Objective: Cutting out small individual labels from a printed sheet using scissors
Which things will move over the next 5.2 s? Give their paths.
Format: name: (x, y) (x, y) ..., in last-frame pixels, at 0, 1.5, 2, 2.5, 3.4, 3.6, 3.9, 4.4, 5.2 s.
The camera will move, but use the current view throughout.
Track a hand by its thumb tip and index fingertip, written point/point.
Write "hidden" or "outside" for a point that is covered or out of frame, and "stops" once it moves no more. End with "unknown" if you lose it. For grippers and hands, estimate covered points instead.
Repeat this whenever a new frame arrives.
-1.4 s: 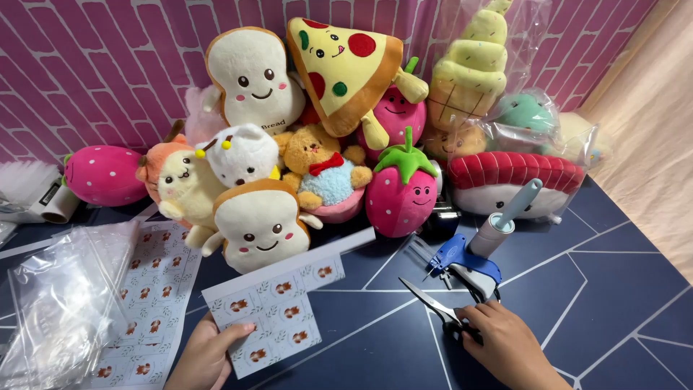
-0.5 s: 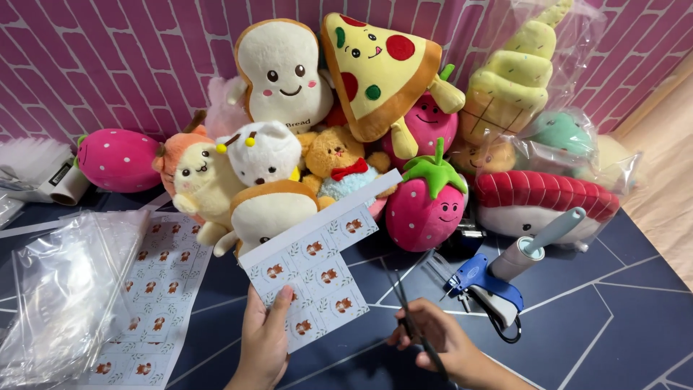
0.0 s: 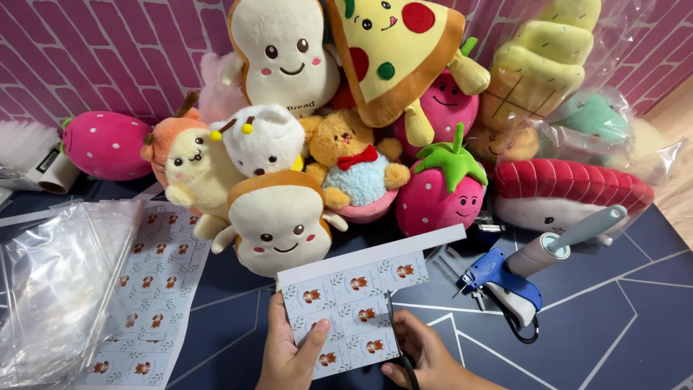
black-handled scissors: (400, 347) (412, 346) (411, 345) (410, 342) (409, 339) (409, 339) (409, 340) (409, 340) (406, 325)
partly cut printed label sheet: (344, 309) (358, 328) stops
left hand: (323, 320)/(300, 281) (341, 339)/(324, 299) (340, 338)/(322, 295) (342, 343)/(323, 302) stops
right hand: (381, 367)/(374, 326) (384, 362)/(384, 323) (384, 363)/(384, 322) (383, 363)/(385, 326) (382, 366)/(382, 321) (382, 362)/(383, 326) (382, 364)/(384, 322) (383, 362)/(384, 324) (385, 359)/(390, 336)

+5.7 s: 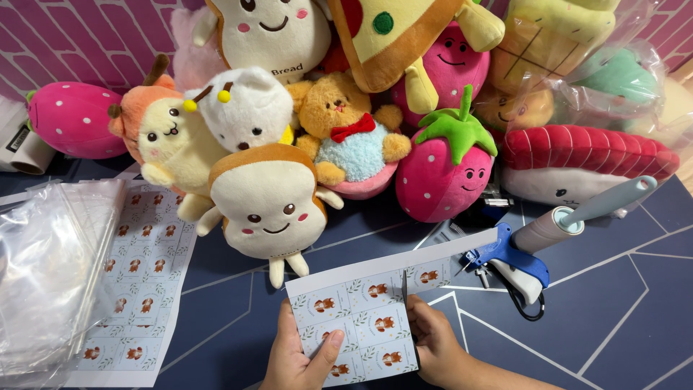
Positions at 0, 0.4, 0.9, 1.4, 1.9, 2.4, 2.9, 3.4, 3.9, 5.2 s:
black-handled scissors: (406, 303) (405, 299) (405, 297) (404, 294) (404, 291) (405, 291) (404, 290) (404, 290) (405, 289) (416, 307)
partly cut printed label sheet: (357, 317) (357, 317) (358, 318) (358, 318) (358, 318) (358, 319) (358, 319) (358, 320) (358, 319) (358, 280)
left hand: (338, 333)/(318, 289) (338, 333)/(318, 287) (338, 334)/(318, 287) (338, 334)/(316, 287) (338, 335)/(317, 288) (339, 335)/(317, 288) (338, 335)/(316, 287) (338, 336)/(315, 287) (338, 335)/(315, 286) (322, 311)/(304, 278)
right hand: (383, 341)/(396, 327) (382, 341)/(394, 325) (382, 343)/(391, 321) (382, 340)/(390, 317) (383, 343)/(390, 318) (382, 343)/(388, 316) (383, 340)/(388, 316) (383, 340)/(390, 319) (383, 341)/(390, 319) (395, 321)/(404, 309)

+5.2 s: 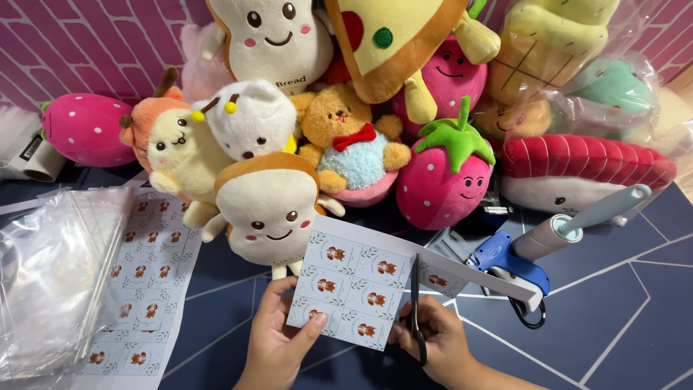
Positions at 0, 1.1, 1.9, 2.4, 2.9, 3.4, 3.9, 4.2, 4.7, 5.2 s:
black-handled scissors: (416, 314) (397, 342) (403, 336) (403, 338) (403, 337) (403, 337) (402, 335) stops
partly cut printed label sheet: (358, 287) (256, 261) (282, 268) stops
left hand: (323, 317)/(305, 285) (178, 270)/(194, 248) (224, 272)/(233, 249) stops
right hand: (395, 328)/(404, 316) (396, 376)/(407, 331) (403, 372)/(409, 324) (403, 370)/(408, 327) (400, 368)/(408, 328) (399, 367)/(410, 327) (398, 365)/(410, 328) (397, 364)/(410, 326) (395, 362)/(411, 325) (393, 359)/(413, 327)

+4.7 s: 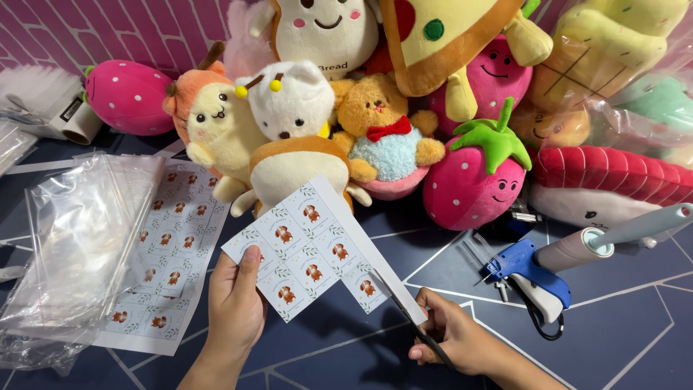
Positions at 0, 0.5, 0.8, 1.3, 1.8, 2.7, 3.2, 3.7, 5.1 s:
black-handled scissors: (415, 326) (415, 326) (415, 326) (413, 325) (414, 325) (414, 326) (404, 338) stops
partly cut printed label sheet: (307, 249) (306, 249) (307, 249) (306, 249) (306, 249) (321, 235) (296, 257) (295, 260) (308, 270)
left hand: (252, 249)/(262, 228) (250, 249)/(261, 228) (251, 249)/(260, 228) (251, 250)/(260, 230) (250, 249)/(260, 228) (294, 288)/(315, 250) (348, 303)/(356, 280) (348, 304)/(352, 293) (358, 312)/(366, 296)
right hand: (408, 355)/(426, 321) (406, 352)/(428, 324) (405, 351)/(428, 326) (405, 351)/(428, 328) (405, 351)/(427, 329) (405, 353)/(396, 315) (397, 367)/(409, 345) (397, 366)/(424, 345) (402, 372)/(399, 318)

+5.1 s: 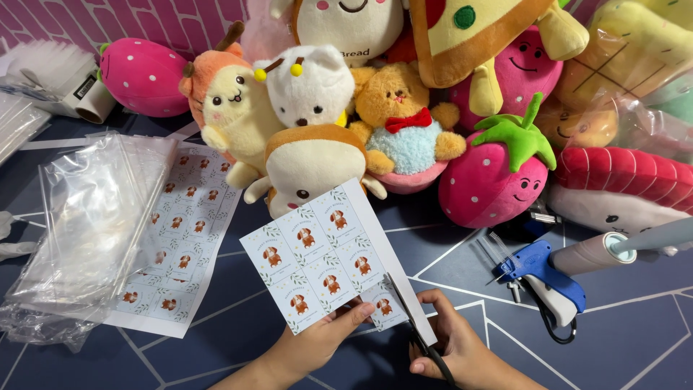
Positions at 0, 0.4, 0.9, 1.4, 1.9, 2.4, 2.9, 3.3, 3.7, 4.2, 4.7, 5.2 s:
black-handled scissors: (417, 334) (415, 331) (415, 331) (416, 331) (417, 331) (415, 330) (417, 330) (419, 323) (438, 307) (573, 355) (581, 386) (552, 378)
partly cut printed label sheet: (322, 260) (322, 261) (321, 261) (321, 262) (322, 262) (322, 261) (320, 258) (334, 238) (365, 207) (549, 223) (544, 255) (460, 293)
small single printed label: hidden hidden hidden hidden hidden hidden (385, 306) (381, 303) (379, 302) (382, 313) (372, 293) (368, 291)
left hand: (371, 305)/(380, 289) (371, 306)/(380, 288) (370, 306)/(378, 294) (370, 304)/(378, 305) (372, 307)/(383, 298) (371, 306)/(381, 290) (374, 308)/(382, 296) (369, 303)/(367, 285) (369, 301)/(364, 273) (373, 311)/(383, 286) (364, 293)/(373, 270) (360, 290)/(369, 267)
right hand: (412, 368)/(409, 313) (407, 362)/(408, 319) (405, 359)/(414, 325) (405, 358)/(419, 326) (406, 359)/(409, 316) (406, 356)/(413, 323) (405, 355)/(415, 326) (406, 347)/(410, 326) (424, 329)/(430, 307) (548, 368)/(556, 345) outside/(568, 370) outside/(562, 339)

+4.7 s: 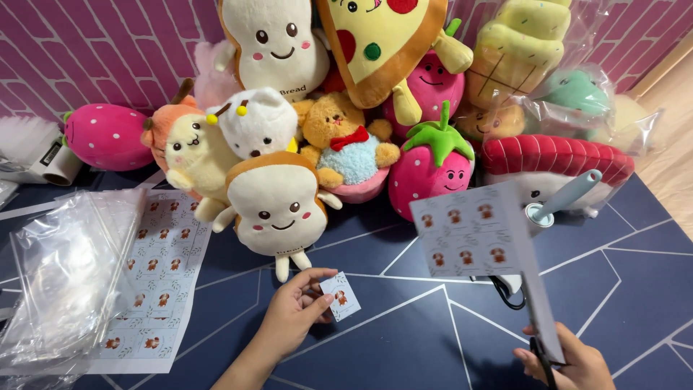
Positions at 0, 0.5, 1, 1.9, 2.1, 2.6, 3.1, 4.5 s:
black-handled scissors: (538, 347) (513, 344) (592, 337) (568, 292) (568, 292) (574, 297) (585, 296) (402, 339)
partly cut printed label sheet: (474, 234) (414, 280) stops
small single printed label: (340, 296) (336, 294) (336, 294) (344, 302) (346, 302) (335, 301) (330, 296) (345, 317)
left hand: (332, 297)/(338, 275) (327, 294)/(334, 273) (328, 294)/(334, 273) (338, 302)/(336, 272) (339, 302)/(336, 271) (329, 300)/(333, 283) (328, 290)/(329, 267) (345, 319)/(335, 290)
right hand: (518, 355)/(526, 335) (500, 359)/(516, 308) (592, 372)/(611, 319) (575, 323)/(589, 295) (575, 322)/(590, 295) (585, 332)/(598, 300) (591, 329)/(619, 303) (388, 380)/(392, 354)

